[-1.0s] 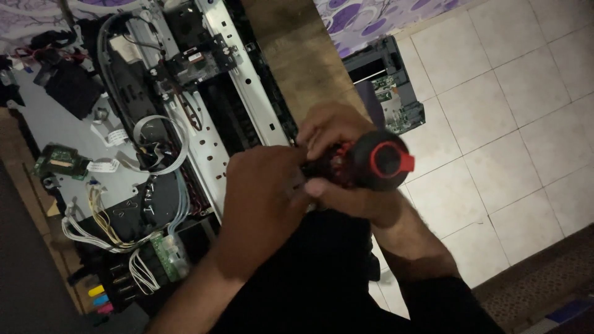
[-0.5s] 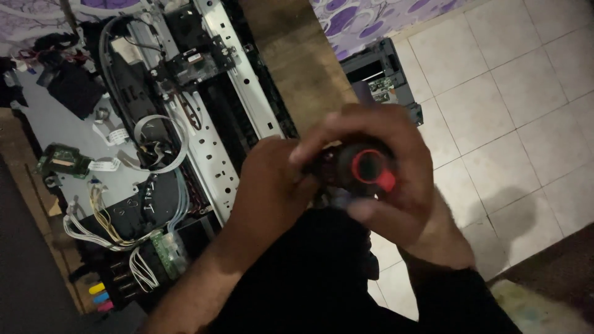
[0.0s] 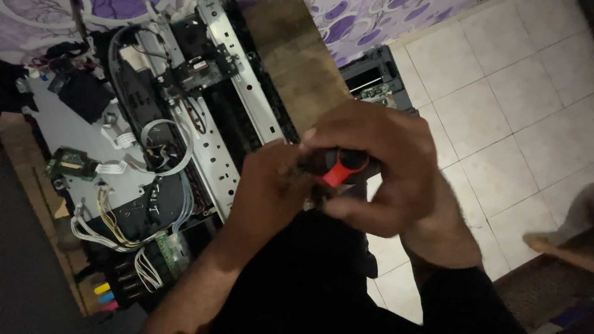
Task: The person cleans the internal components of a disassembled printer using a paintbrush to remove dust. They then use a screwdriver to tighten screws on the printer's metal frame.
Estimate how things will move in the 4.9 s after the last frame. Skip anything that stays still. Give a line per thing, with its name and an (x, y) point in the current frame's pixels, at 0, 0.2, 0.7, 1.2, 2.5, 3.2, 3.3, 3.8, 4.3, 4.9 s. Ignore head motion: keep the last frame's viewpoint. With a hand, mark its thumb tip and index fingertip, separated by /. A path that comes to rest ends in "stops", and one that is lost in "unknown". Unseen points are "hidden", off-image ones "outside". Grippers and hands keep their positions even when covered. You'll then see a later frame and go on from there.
black and red screwdriver: (334, 167) (339, 170) (332, 163) (337, 163) (325, 166) (331, 166) (326, 168) (317, 159) (330, 163) (324, 161)
left hand: (309, 172)/(307, 180) (317, 169)/(318, 180) (320, 174)/(319, 159) (320, 171)/(318, 156) (316, 173)/(314, 172) (328, 166)/(313, 169) (301, 173)/(315, 158) (314, 167)/(313, 173) (312, 174)/(321, 162) (308, 179)/(318, 177)
right hand: (328, 209)/(312, 140) (306, 201)/(322, 143) (292, 199)/(325, 150) (294, 183)/(339, 179) (330, 193)/(310, 175) (290, 197)/(329, 155) (294, 206)/(288, 126) (300, 174)/(299, 127) (292, 188)/(299, 135) (302, 191)/(311, 133)

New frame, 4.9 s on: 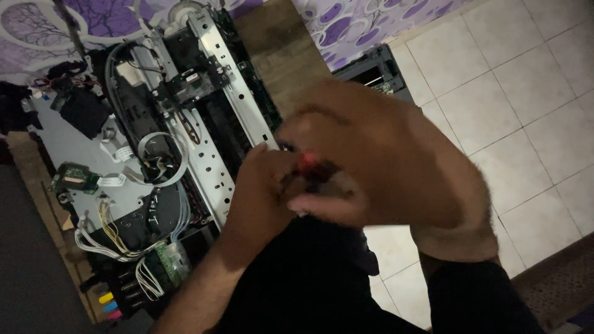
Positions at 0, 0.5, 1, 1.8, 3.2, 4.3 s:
black and red screwdriver: (311, 170) (305, 176) (310, 166) (307, 191) (307, 163) (292, 180)
left hand: (299, 187)/(309, 185) (307, 177)/(282, 197) (295, 172)/(295, 184) (303, 168)/(318, 162) (298, 173)/(289, 193) (292, 180)/(301, 180)
right hand: (287, 201)/(289, 145) (262, 211)/(310, 157) (268, 195)/(317, 154) (297, 184)/(259, 172) (288, 199)/(278, 137) (279, 207)/(269, 174)

